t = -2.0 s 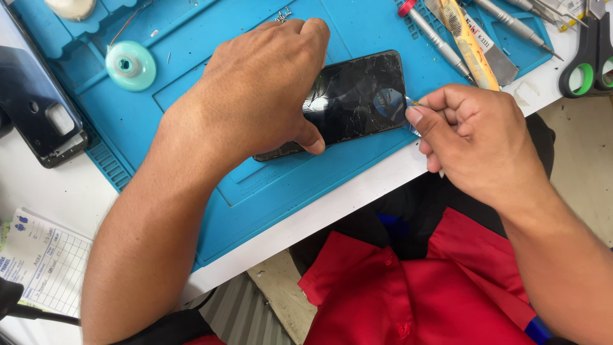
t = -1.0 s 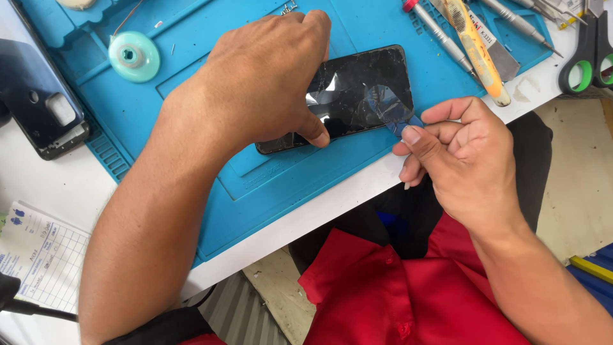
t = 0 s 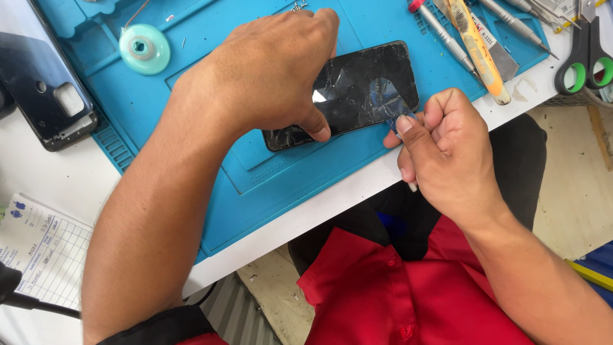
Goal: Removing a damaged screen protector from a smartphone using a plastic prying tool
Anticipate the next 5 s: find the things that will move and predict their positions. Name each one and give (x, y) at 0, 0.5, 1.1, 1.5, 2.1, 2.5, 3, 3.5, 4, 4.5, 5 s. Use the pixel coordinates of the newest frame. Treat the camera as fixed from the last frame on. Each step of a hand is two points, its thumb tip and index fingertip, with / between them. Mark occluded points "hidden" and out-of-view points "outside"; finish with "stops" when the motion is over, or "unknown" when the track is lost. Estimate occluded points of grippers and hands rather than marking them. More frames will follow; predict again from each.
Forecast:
thin blue plastic prying tool: (392, 109) (388, 107) (383, 107) (381, 109) (381, 114) (383, 116) (380, 118) (379, 120) (376, 123) stops
right hand: (403, 118)/(429, 124) (395, 116)/(427, 134) (393, 120)/(423, 141) (390, 121)/(420, 146) (400, 123)/(416, 122) (401, 132)/(402, 122) (386, 133)/(386, 137) (384, 135)/(388, 135) (380, 138)/(386, 145) (376, 138)/(383, 161) (374, 138)/(381, 163)

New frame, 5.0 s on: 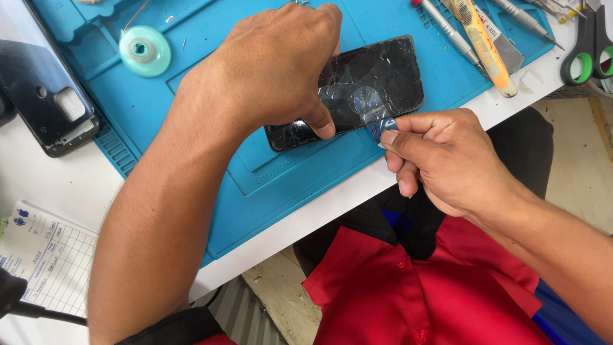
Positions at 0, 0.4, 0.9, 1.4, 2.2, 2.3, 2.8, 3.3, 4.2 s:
right hand: (380, 133)/(387, 158) (380, 134)/(389, 161) (377, 134)/(385, 163) (375, 136)/(387, 169) (373, 142)/(386, 174) (376, 142)/(388, 175) (376, 144)/(385, 176) (374, 143)/(382, 173) (375, 138)/(390, 173)

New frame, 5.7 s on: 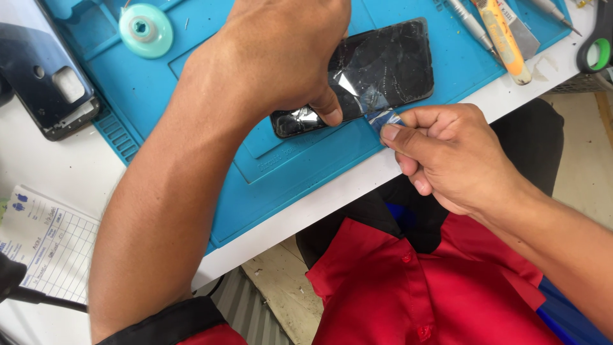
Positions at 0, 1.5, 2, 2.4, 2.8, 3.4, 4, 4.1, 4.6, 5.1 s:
thin blue plastic prying tool: (379, 114) (369, 117) (368, 116) (367, 115) (365, 115) (360, 116) (357, 117) stops
left hand: (330, 126)/(314, 55) (331, 130)/(314, 58) (330, 128)/(308, 57) (327, 129)/(311, 59) (329, 130)/(308, 59) (330, 129)/(305, 64) (329, 131)/(303, 68) (328, 130)/(302, 67) (329, 130)/(306, 65) (332, 128)/(306, 72)
right hand: (382, 126)/(402, 159) (369, 126)/(393, 160) (368, 126)/(392, 162) (367, 124)/(389, 159) (364, 124)/(384, 158) (358, 126)/(379, 161) (353, 126)/(375, 163) (352, 127)/(375, 163) (348, 128)/(371, 164) (345, 128)/(368, 165)

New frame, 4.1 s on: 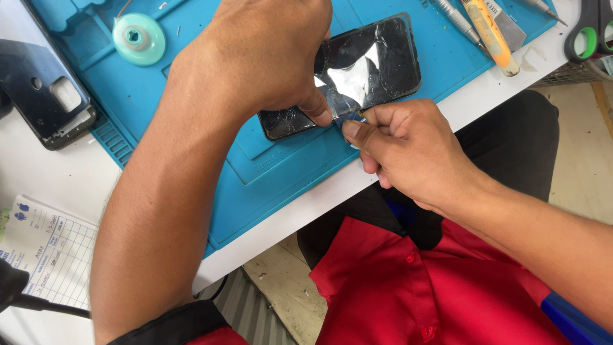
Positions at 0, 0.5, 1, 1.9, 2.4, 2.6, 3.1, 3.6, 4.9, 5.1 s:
black smartphone: (336, 78) (336, 78) (335, 79) (335, 82) (333, 83) (333, 83) (333, 84) (333, 83) (351, 77) (353, 78)
cracked glass screen protector: (337, 76) (337, 76) (336, 77) (336, 80) (334, 81) (334, 81) (335, 82) (334, 81) (352, 76) (354, 76)
thin blue plastic prying tool: (346, 115) (344, 115) (343, 117) (340, 120) (337, 124) (337, 124) (335, 127) (337, 126) (361, 125) (359, 126)
left hand: (320, 129)/(292, 68) (322, 130)/(295, 66) (324, 127)/(296, 73) (326, 126)/(296, 75) (329, 125)/(297, 72) (330, 126)/(297, 72) (330, 117)/(295, 75) (332, 66)/(304, 56) (345, 58)/(307, 63) (348, 58)/(307, 67)
right hand: (343, 125)/(367, 160) (339, 126)/(363, 161) (336, 126)/(360, 161) (335, 131)/(355, 166) (332, 135)/(359, 170) (331, 137)/(360, 171) (332, 137)/(352, 173) (335, 132)/(359, 168) (367, 126)/(403, 159) (366, 127)/(402, 159)

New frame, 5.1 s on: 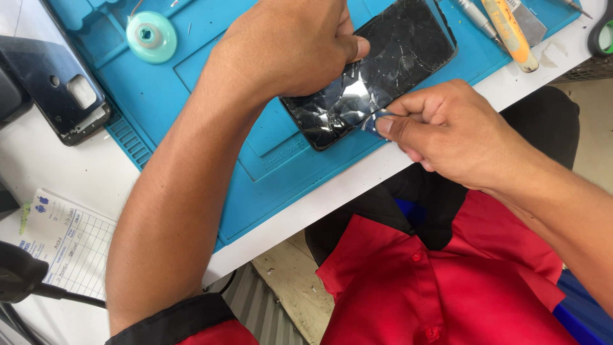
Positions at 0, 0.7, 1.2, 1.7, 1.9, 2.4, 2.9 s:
cracked glass screen protector: (367, 70) (366, 69) (367, 68) (365, 69) (363, 65) (345, 32) (328, 5)
thin blue plastic prying tool: (372, 121) (368, 122) (366, 123) (359, 128) (351, 130) (411, 116) (481, 40)
left hand: (361, 52)/(319, 61) (359, 51)/(320, 61) (357, 49)/(324, 62) (355, 51)/(325, 63) (358, 45)/(312, 58) outside/(316, 16) outside
right hand: (378, 122)/(415, 155) (374, 123)/(413, 156) (371, 125)/(412, 159) (369, 129)/(410, 161) (361, 133)/(409, 162) (434, 127)/(423, 152) (497, 56)/(485, 36)

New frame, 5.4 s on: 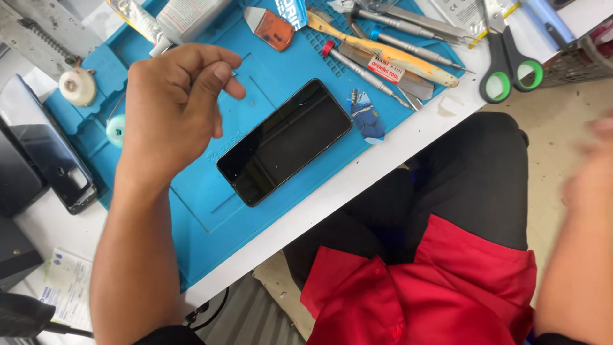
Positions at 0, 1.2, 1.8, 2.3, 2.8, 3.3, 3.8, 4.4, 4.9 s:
thin blue plastic prying tool: (367, 116) (352, 121) (348, 126) (367, 95) (296, 54) (303, 55) (301, 55) outside hidden
left hand: (221, 61)/(238, 74) (258, 213)/(235, 144) (259, 216)/(232, 147) (257, 218)/(229, 148) (270, 210)/(245, 141) (270, 211)/(242, 141) (270, 209)/(243, 139) (258, 213)/(236, 139) (261, 220)/(234, 139)
right hand: (603, 135)/(600, 119) (370, 150)/(362, 144) (377, 143)/(368, 143) (401, 96)/(397, 84) (323, 53)/(319, 51) (333, 54)/(326, 51) (327, 49)/(326, 52) outside outside

